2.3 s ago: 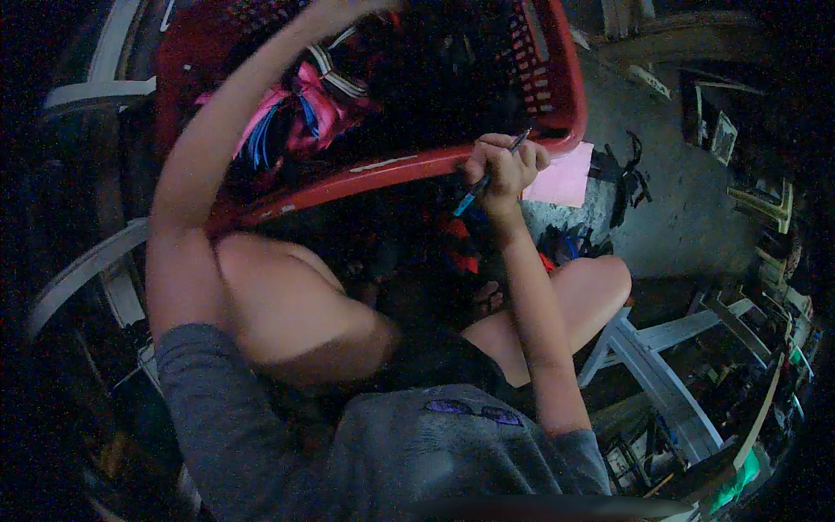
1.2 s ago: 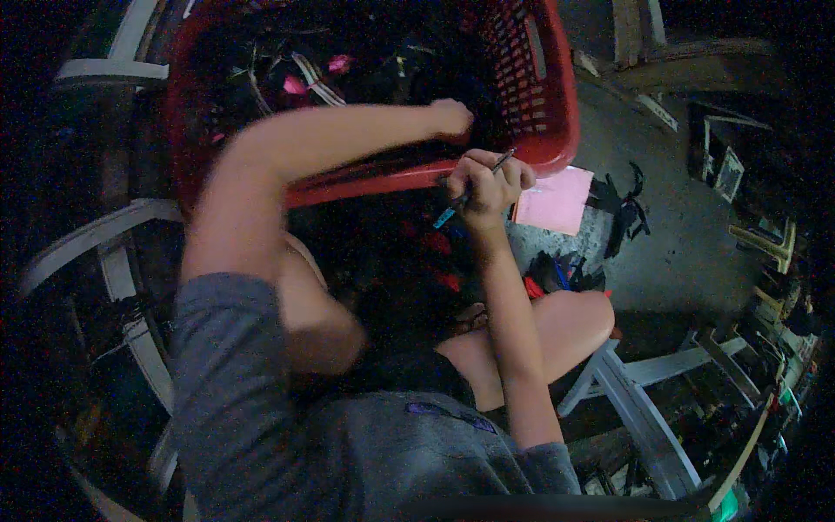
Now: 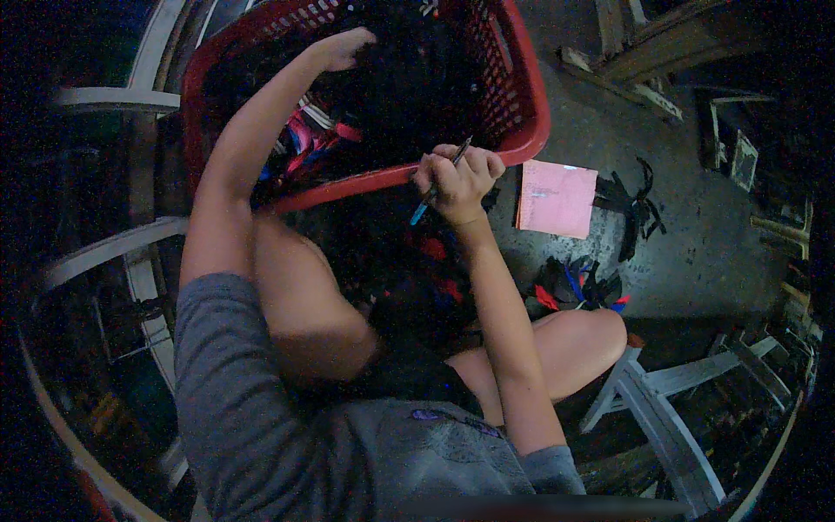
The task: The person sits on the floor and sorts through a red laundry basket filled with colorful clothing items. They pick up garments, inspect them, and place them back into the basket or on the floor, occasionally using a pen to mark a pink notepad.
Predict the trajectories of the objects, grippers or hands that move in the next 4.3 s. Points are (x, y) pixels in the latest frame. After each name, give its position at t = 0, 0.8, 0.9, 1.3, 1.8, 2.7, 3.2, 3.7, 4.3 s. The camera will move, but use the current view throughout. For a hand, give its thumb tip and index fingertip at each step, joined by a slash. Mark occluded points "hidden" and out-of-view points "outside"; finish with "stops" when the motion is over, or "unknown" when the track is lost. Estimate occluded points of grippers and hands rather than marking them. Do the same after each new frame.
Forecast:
red plastic laundry basket: (368, 91) (362, 108) (362, 108) (362, 108) (362, 108) (362, 108) (362, 108) (362, 108) (357, 102)
blue pen: (440, 181) (540, 207) (553, 211) (606, 229) hidden hidden hidden hidden hidden
bundle of blue, pink and black straps: (398, 78) (459, 57) (504, 72) (522, 242) (521, 280) (523, 278) (499, 278) (578, 185) (573, 181)
left hand: (376, 46)/(374, 43) outside outside (488, 189)/(493, 194) (476, 280)/(497, 234) (489, 278)/(499, 253) (474, 290)/(493, 242) (490, 210)/(490, 146) (392, 153)/(409, 130)
right hand: (422, 158)/(432, 163) (468, 88)/(509, 48) (518, 74)/(534, 43) (539, 230)/(535, 193) (516, 291)/(526, 251) (539, 271)/(528, 246) (517, 268)/(515, 233) (602, 204)/(603, 184) (582, 210)/(578, 201)

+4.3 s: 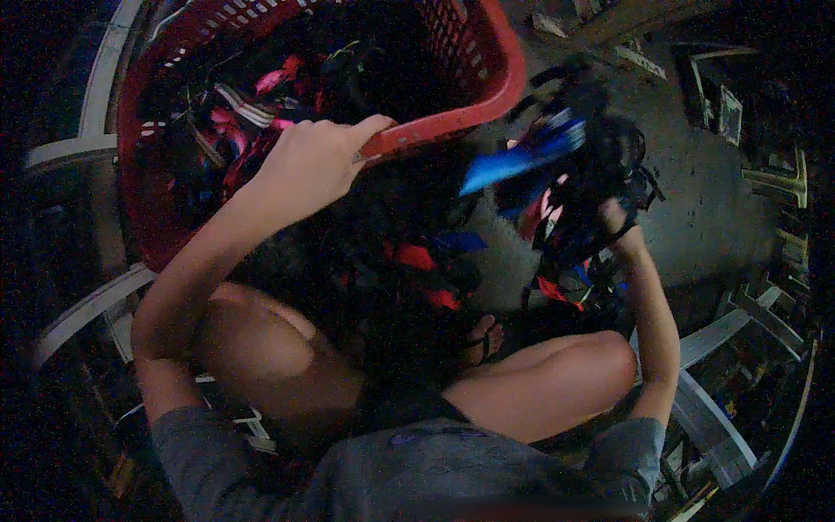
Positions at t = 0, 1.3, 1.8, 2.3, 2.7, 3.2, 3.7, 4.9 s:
red plastic laundry basket: (313, 98) (268, 112) stops
blue pen: hidden (538, 262) (565, 257) (594, 251) (618, 246) (545, 296) (527, 304) (561, 235)
bundle of blue, pink and black straps: (574, 163) (470, 193) (472, 195) (475, 197) (578, 207) (512, 264) (504, 260) (468, 266)
bundle of black and red straps: hidden (278, 73) (449, 177) (362, 228) (392, 209) stops
thin pink string: hidden hidden hidden hidden (556, 203) (489, 273) hidden (446, 281)
left hand: (365, 156)/(382, 126) (271, 47)/(268, 37) (373, 279)/(387, 238) (329, 251)/(352, 228) (444, 268)/(473, 272) (493, 237)/(500, 247) (481, 280)/(487, 270) (459, 280)/(473, 264)
right hand: (586, 194)/(579, 184) (527, 251)/(545, 225) (482, 194)/(488, 176) (489, 191)/(492, 170) (608, 268)/(618, 244) (558, 272)/(567, 232) (547, 273)/(554, 237) (462, 301)/(466, 275)

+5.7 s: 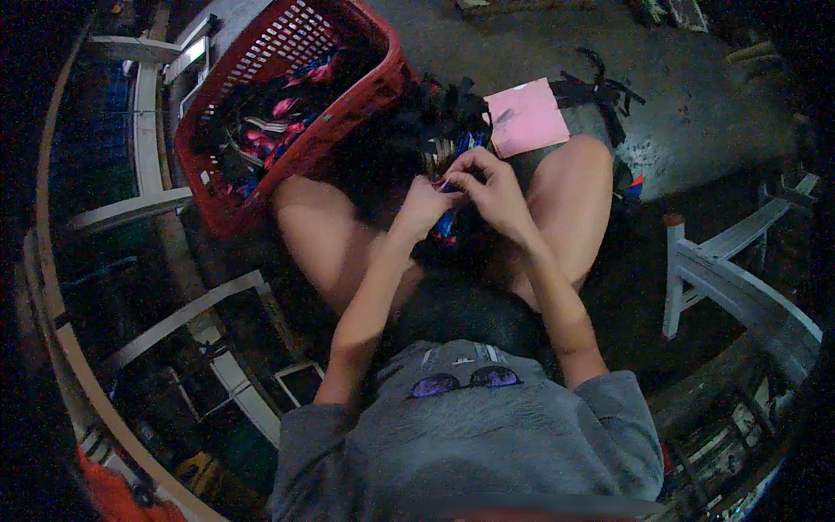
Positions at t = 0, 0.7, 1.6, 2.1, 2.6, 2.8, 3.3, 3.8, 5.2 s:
bundle of blue, pink and black straps: (453, 150) (450, 147) (477, 139) (485, 154) (445, 152) (409, 132) (474, 144) (573, 208) (575, 206)
thin pink string: (446, 180) (460, 163) (477, 170) (551, 161) (643, 271) (572, 255) hidden hidden hidden
left hand: (462, 197)/(459, 182) (472, 183)/(470, 171) (485, 185)/(476, 188) (478, 200)/(467, 190) (429, 175)/(422, 163) (396, 151)/(401, 155) (460, 172)/(478, 170) (530, 248)/(536, 228) (532, 216)/(539, 179)
right hand: (451, 176)/(454, 173) (487, 172)/(485, 154) (534, 163)/(540, 163) (759, 155)/(761, 151) (757, 236)/(761, 226) (686, 228)/(689, 224) (567, 156)/(580, 100) (578, 273)/(584, 233) (555, 278)/(564, 240)

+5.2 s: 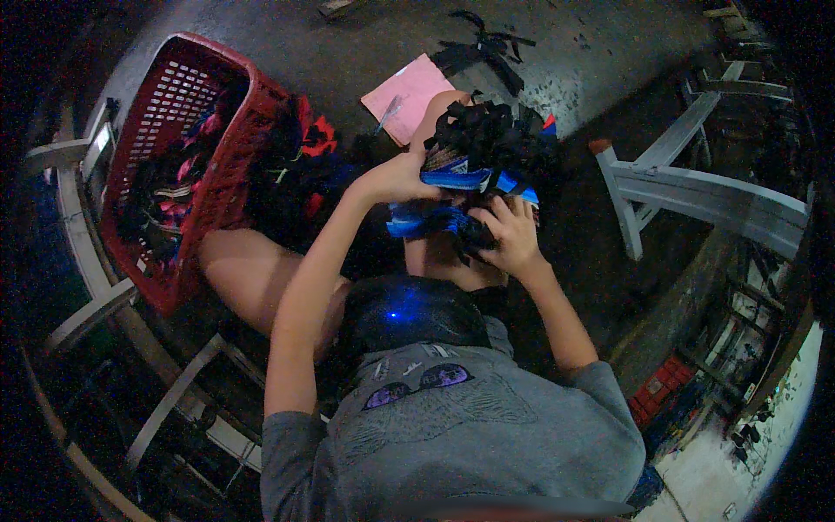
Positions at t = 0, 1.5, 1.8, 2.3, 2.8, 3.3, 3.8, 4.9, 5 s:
bundle of blue, pink and black straps: (476, 172) (468, 174) (441, 181) (330, 158) (302, 172) (397, 156) (311, 154) (287, 143) (291, 146)
left hand: (434, 199)/(433, 160) (430, 236)/(440, 206) (425, 219)/(431, 205) (351, 195)/(362, 180) (312, 186)/(324, 171) (379, 182)/(392, 175) (284, 158)/(299, 155) (260, 148)/(271, 147) (270, 155)/(281, 155)
right hand: (481, 249)/(475, 210) (483, 213)/(475, 176) (481, 198)/(479, 148) (460, 119)/(443, 119) (519, 87)/(489, 95) (493, 88)/(468, 84) (446, 246)/(446, 238) (406, 268)/(410, 260) (406, 265)/(410, 258)

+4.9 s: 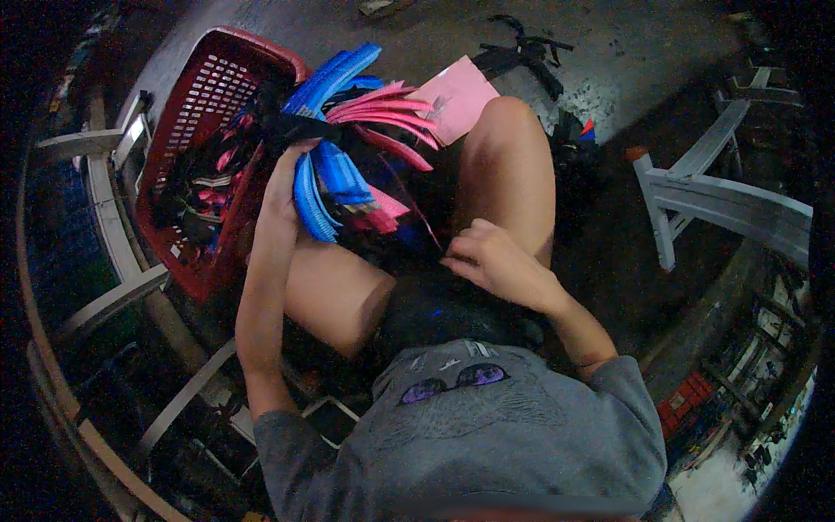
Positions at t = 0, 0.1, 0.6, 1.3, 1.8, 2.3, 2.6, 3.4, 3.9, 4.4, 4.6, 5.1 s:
bundle of blue, pink and black straps: (337, 137) (340, 140) (390, 175) (372, 153) (385, 151) (522, 150) (518, 168) (523, 183) (529, 162) (528, 177) (536, 177) (526, 196)
left hand: (309, 140)/(320, 140) (319, 148)/(329, 149) (385, 228)/(387, 193) (350, 153)/(366, 155) (388, 172)/(386, 166) (519, 177)/(544, 163) (493, 193)/(529, 162) (527, 210)/(526, 203) (495, 193)/(497, 187) (477, 165)/(473, 157) (487, 165)/(480, 161) (476, 152)/(477, 145)
right hand: (454, 264)/(457, 256) (455, 261)/(459, 254) (526, 130)/(530, 118) (436, 189)/(426, 190) (427, 186)/(430, 190) (517, 210)/(523, 202) (526, 187)/(531, 184) (550, 161)/(548, 161) (552, 183)/(551, 176) (522, 227)/(517, 207) (525, 243)/(527, 228) (521, 174)/(513, 168)

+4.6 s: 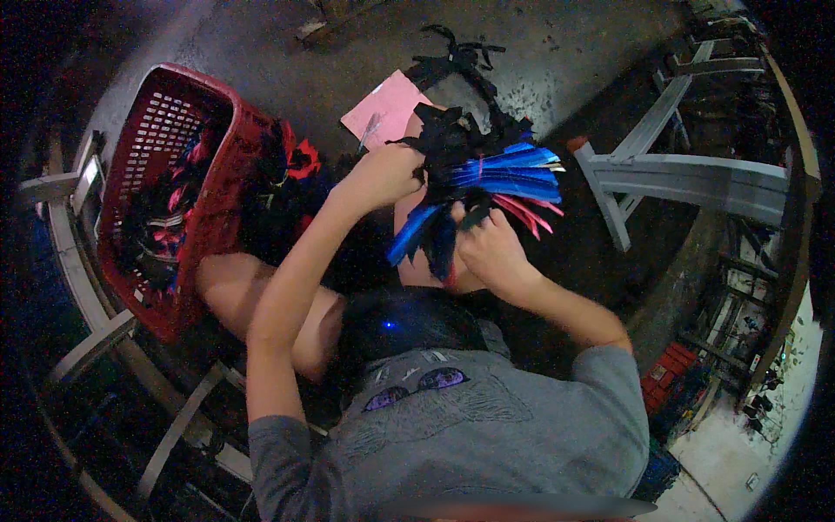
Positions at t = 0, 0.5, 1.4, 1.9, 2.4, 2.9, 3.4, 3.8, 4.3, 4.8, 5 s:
bundle of blue, pink and black straps: (470, 183) (462, 202) (436, 227) (437, 226) (439, 224) (437, 226) (439, 222) (441, 227) (428, 229) (433, 227) (434, 232)
left hand: (420, 178)/(413, 174) (408, 165)/(410, 158) (431, 189)/(434, 175) (436, 191)/(436, 188) (459, 209)/(453, 202) (443, 187)/(454, 183) (447, 202)/(448, 194) (433, 219)/(432, 221) (412, 199)/(416, 211) (434, 231)/(434, 228) (438, 234)/(436, 230)
right hand: (467, 247)/(467, 233) (455, 181)/(447, 176) (463, 205)/(459, 197) (463, 199)/(461, 192) (463, 189)/(462, 187) (466, 203)/(456, 193) (480, 189)/(473, 182) (479, 187)/(479, 183) (459, 255)/(457, 245) (461, 231)/(459, 217) (454, 232)/(451, 215)

